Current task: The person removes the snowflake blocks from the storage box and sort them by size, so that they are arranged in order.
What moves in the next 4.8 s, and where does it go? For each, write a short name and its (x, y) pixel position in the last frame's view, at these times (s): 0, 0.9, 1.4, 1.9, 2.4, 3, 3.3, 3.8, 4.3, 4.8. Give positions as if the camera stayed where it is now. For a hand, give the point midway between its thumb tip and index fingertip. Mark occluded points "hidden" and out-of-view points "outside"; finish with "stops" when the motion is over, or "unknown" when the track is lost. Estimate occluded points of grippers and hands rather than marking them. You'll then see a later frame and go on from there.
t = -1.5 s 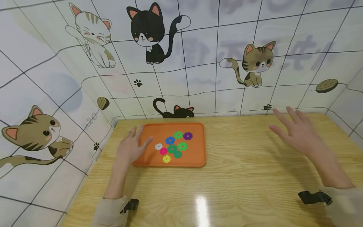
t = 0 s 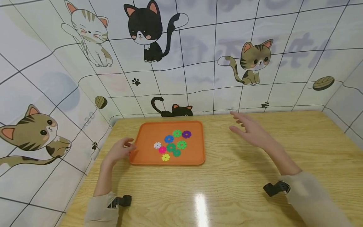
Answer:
light green snowflake block: (181, 144) (181, 144) (181, 144) (188, 144) (189, 143) (199, 131) (207, 128) (218, 128) stops
right hand: (233, 119) (207, 129) (192, 141) (190, 145) (191, 141) (202, 129) (212, 127) (223, 127) stops

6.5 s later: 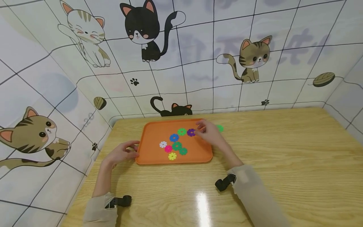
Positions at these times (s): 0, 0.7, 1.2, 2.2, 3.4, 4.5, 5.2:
purple snowflake block: (191, 132) (192, 132) (192, 134) (202, 129) (228, 126) stops
right hand: (198, 129) (193, 132) (193, 134) (205, 127) (231, 124) (233, 125) (219, 125)

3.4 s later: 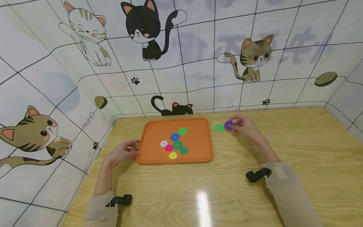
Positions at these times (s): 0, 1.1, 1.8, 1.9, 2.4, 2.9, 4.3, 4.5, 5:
large dark green snowflake block: (178, 145) (178, 145) (178, 145) (178, 145) (178, 145) (178, 145) (177, 146) (177, 146) (179, 138)
right hand: (232, 124) (234, 125) (219, 124) (217, 124) (201, 131) (185, 137) (179, 148) (178, 145) (182, 136)

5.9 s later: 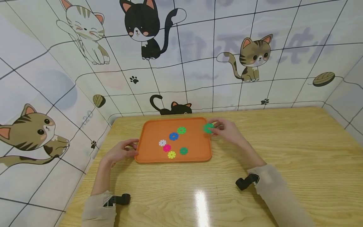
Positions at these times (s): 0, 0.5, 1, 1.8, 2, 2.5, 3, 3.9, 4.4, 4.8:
large dark green snowflake block: (208, 129) (227, 126) (238, 126) stops
right hand: (212, 126) (231, 125) (242, 124) (243, 123) (244, 122) (239, 120) (223, 121) (190, 126) (183, 130) (183, 132)

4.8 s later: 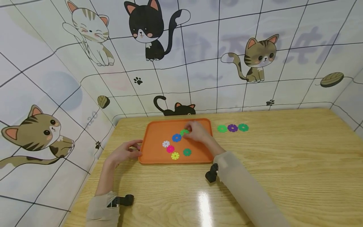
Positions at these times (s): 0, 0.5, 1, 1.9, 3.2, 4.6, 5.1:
light green snowflake block: (185, 132) (186, 133) (189, 133) (212, 126) (254, 126) stops
right hand: (186, 133) (186, 134) (191, 131) (215, 124) (257, 124) (257, 120) (242, 122)

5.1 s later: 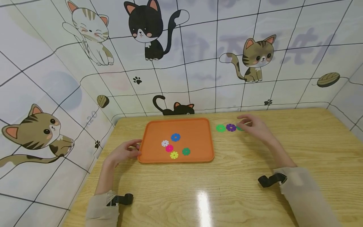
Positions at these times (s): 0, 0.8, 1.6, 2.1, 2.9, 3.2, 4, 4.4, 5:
blue snowflake block: (176, 137) (176, 137) (176, 137) (176, 137) (177, 138) (181, 135) (199, 126) (213, 123) (238, 120)
right hand: (240, 121) (205, 129) (182, 136) (177, 136) (178, 137) (182, 132) (202, 123) (216, 120) (242, 117)

